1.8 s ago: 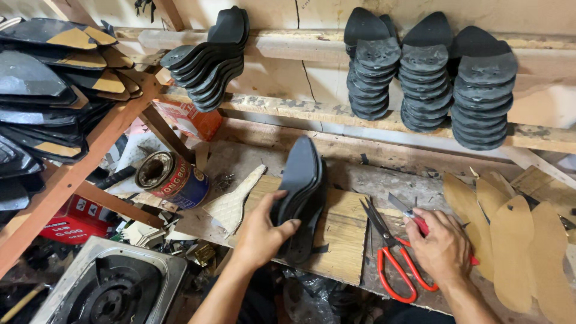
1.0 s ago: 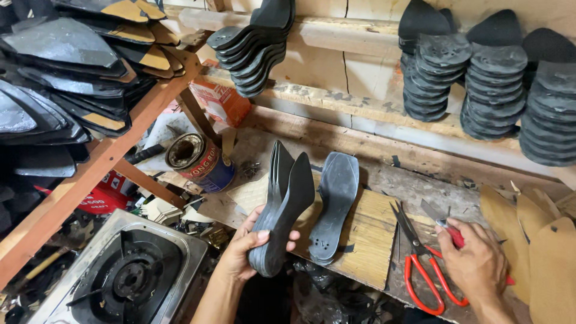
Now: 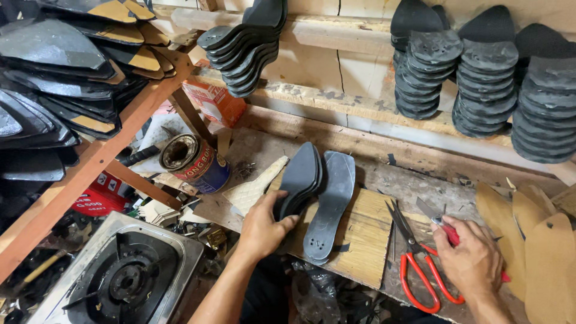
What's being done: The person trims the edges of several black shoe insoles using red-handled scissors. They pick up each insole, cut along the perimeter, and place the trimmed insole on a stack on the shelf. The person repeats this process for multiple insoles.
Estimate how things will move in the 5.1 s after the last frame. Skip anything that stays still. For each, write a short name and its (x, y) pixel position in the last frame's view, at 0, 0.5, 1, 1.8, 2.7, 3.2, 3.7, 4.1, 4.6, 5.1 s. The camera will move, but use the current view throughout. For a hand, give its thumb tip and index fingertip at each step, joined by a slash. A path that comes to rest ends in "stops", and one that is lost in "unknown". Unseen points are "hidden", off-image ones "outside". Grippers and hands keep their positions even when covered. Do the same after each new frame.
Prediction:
red-handled scissors: (416, 251) (416, 251) (416, 251) (416, 251) (416, 251) (416, 251) (416, 251) (414, 252) (423, 252) outside
red utility knife: (450, 233) (449, 234) (449, 233) (449, 235) (449, 235) (449, 235) (449, 236) (459, 250) stops
stack of pointed black insoles: (297, 184) (276, 178) (271, 186) (262, 178) (285, 184) (278, 196) stops
black insole: (330, 205) (330, 205) (330, 205) (330, 205) (330, 205) (330, 196) (307, 268) (277, 290) (300, 302) (314, 319)
left hand: (297, 217)/(284, 190) (273, 214)/(260, 188) (270, 226)/(256, 202) (263, 215)/(245, 191) (286, 214)/(270, 190) (338, 229)/(330, 202) (305, 272)/(295, 243) (277, 266)/(276, 255) (289, 261)/(294, 252) (304, 280)/(308, 263)
right hand: (437, 228)/(445, 218) (437, 227)/(446, 220) (437, 227)/(447, 221) (435, 227)/(445, 220) (435, 227)/(445, 218) (435, 228)/(445, 219) (436, 228)/(445, 219) (417, 268)/(429, 246) (432, 277)/(438, 254) outside

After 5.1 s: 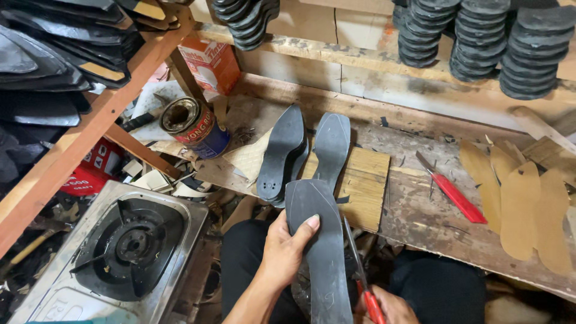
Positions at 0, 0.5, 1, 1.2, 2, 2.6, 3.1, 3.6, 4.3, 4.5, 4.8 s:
left hand: (315, 221)/(317, 208) (323, 226)/(324, 214) (321, 229)/(322, 219) (321, 231)/(321, 220) (323, 231)/(322, 219) (319, 227)/(319, 216) (320, 228)/(321, 217) (321, 231)/(320, 221) stops
right hand: (352, 282)/(347, 291) (355, 292)/(347, 272) (362, 306)/(350, 287) (360, 307)/(354, 292) (360, 310)/(351, 296) (359, 306)/(352, 295) (359, 301)/(351, 293) (361, 296)/(351, 293) (364, 306)/(361, 290) (362, 312)/(361, 300) (364, 315)/(363, 312)

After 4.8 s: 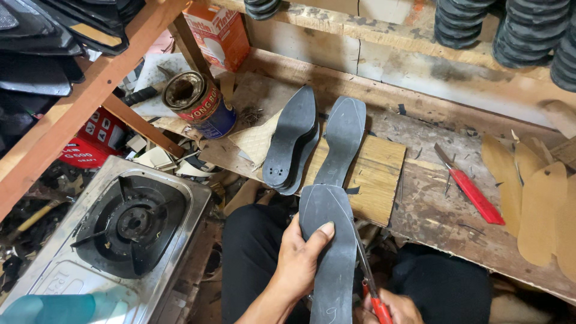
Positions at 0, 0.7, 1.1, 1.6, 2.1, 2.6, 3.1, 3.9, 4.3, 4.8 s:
black insole: (334, 260) (334, 271) (332, 267) (331, 273) (333, 276) (337, 279) (335, 282) (335, 289) (332, 292) (321, 294)
left hand: (329, 227)/(329, 213) (335, 238)/(337, 223) (331, 221)/(331, 212) (333, 227)/(335, 218) (337, 235)/(339, 224) (344, 241)/(347, 230) (344, 246)/(348, 233) (346, 258)/(350, 243) (346, 264)/(352, 249) (339, 273)/(345, 263)
right hand: (365, 307)/(364, 304) (359, 310)/(368, 311) (357, 310)/(367, 311) (356, 312)/(366, 312) (355, 307)/(363, 306) (359, 302)/(356, 291) (355, 301)/(355, 291) (361, 308)/(352, 285) (365, 309)/(369, 303) (381, 321)/(397, 320)

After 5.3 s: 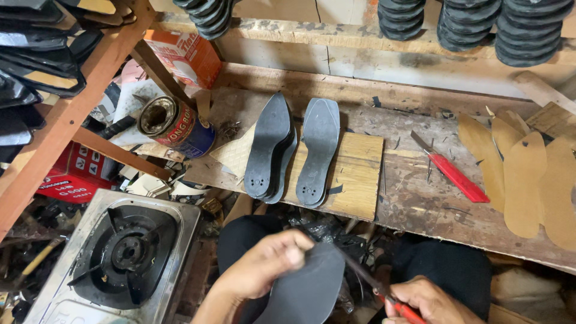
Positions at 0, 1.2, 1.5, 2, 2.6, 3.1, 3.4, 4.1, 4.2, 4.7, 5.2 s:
red-handled scissors: (378, 288) (361, 271) (365, 276) (364, 280) (361, 282) (360, 282) (358, 276) (358, 277) (358, 276) (371, 288) (364, 281)
black insole: (301, 299) (261, 225) (262, 224) (265, 231) (264, 224) (274, 232) (284, 237) (289, 231) (293, 233) (319, 250) (295, 240)
left hand: (308, 256)/(315, 254) (313, 234)/(312, 221) (312, 238)/(312, 224) (317, 249)/(319, 241) (306, 239)/(303, 225) (313, 252)/(311, 236) (317, 256)/(316, 239) (313, 242)/(310, 230) (317, 249)/(314, 235) (333, 270)/(328, 249) (316, 257)/(315, 239)
right hand: (388, 321)/(403, 316) (356, 305)/(363, 303) (365, 312)/(371, 305) (365, 314)/(373, 309) (360, 315)/(372, 313) (361, 317)/(371, 314) (359, 312)/(367, 309) (359, 311)/(370, 309) (356, 307)/(360, 302) (364, 306)/(371, 306) (361, 304)/(372, 296)

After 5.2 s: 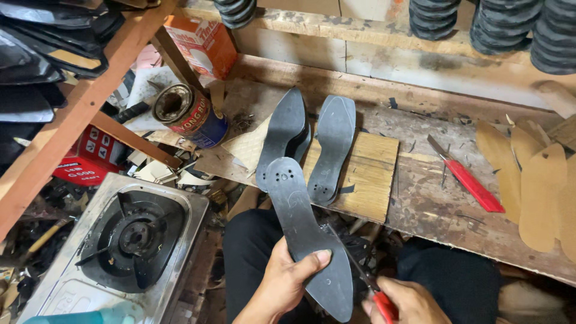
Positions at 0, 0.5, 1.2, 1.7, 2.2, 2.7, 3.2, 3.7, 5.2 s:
red-handled scissors: (370, 283) (377, 269) (379, 266) (375, 271) (380, 283) (408, 257) (389, 261) (366, 273) (419, 175)
black insole: (305, 238) (324, 254) (311, 291) (302, 300) (296, 307) (285, 217) (282, 171) (273, 209) (277, 136)
left hand: (326, 256)/(325, 238) (304, 235)/(325, 217) (325, 253)/(330, 239) (327, 279)/(329, 265) (325, 291)/(313, 280) (258, 209)/(252, 200) (302, 232)/(300, 215) (316, 246)/(308, 217) (272, 162)/(260, 139)
right hand: (366, 307)/(377, 299) (371, 304)/(362, 287) (373, 286)/(382, 259) (394, 295)/(401, 263) (401, 293)/(405, 279) (410, 281)/(416, 261) (379, 283)/(389, 262) (377, 296)/(378, 260) (410, 194)/(431, 190)

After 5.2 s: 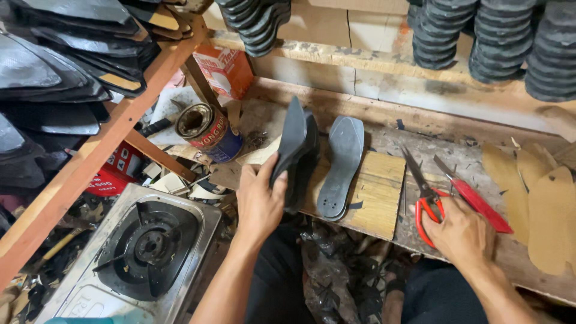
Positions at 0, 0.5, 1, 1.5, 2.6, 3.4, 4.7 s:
red-handled scissors: (427, 193) (424, 195) (422, 195) (421, 194) (422, 194) (363, 285) (370, 286)
black insole: (341, 167) (341, 167) (341, 167) (341, 167) (318, 232) (334, 260) (330, 259)
left hand: (284, 178)/(274, 156) (385, 267)/(395, 232) unknown
right hand: (417, 212)/(438, 209) (419, 211)/(437, 206) (420, 211)/(438, 207) (417, 210)/(435, 208) (420, 210)/(434, 205) (349, 299)/(359, 299) (358, 301)/(357, 295)

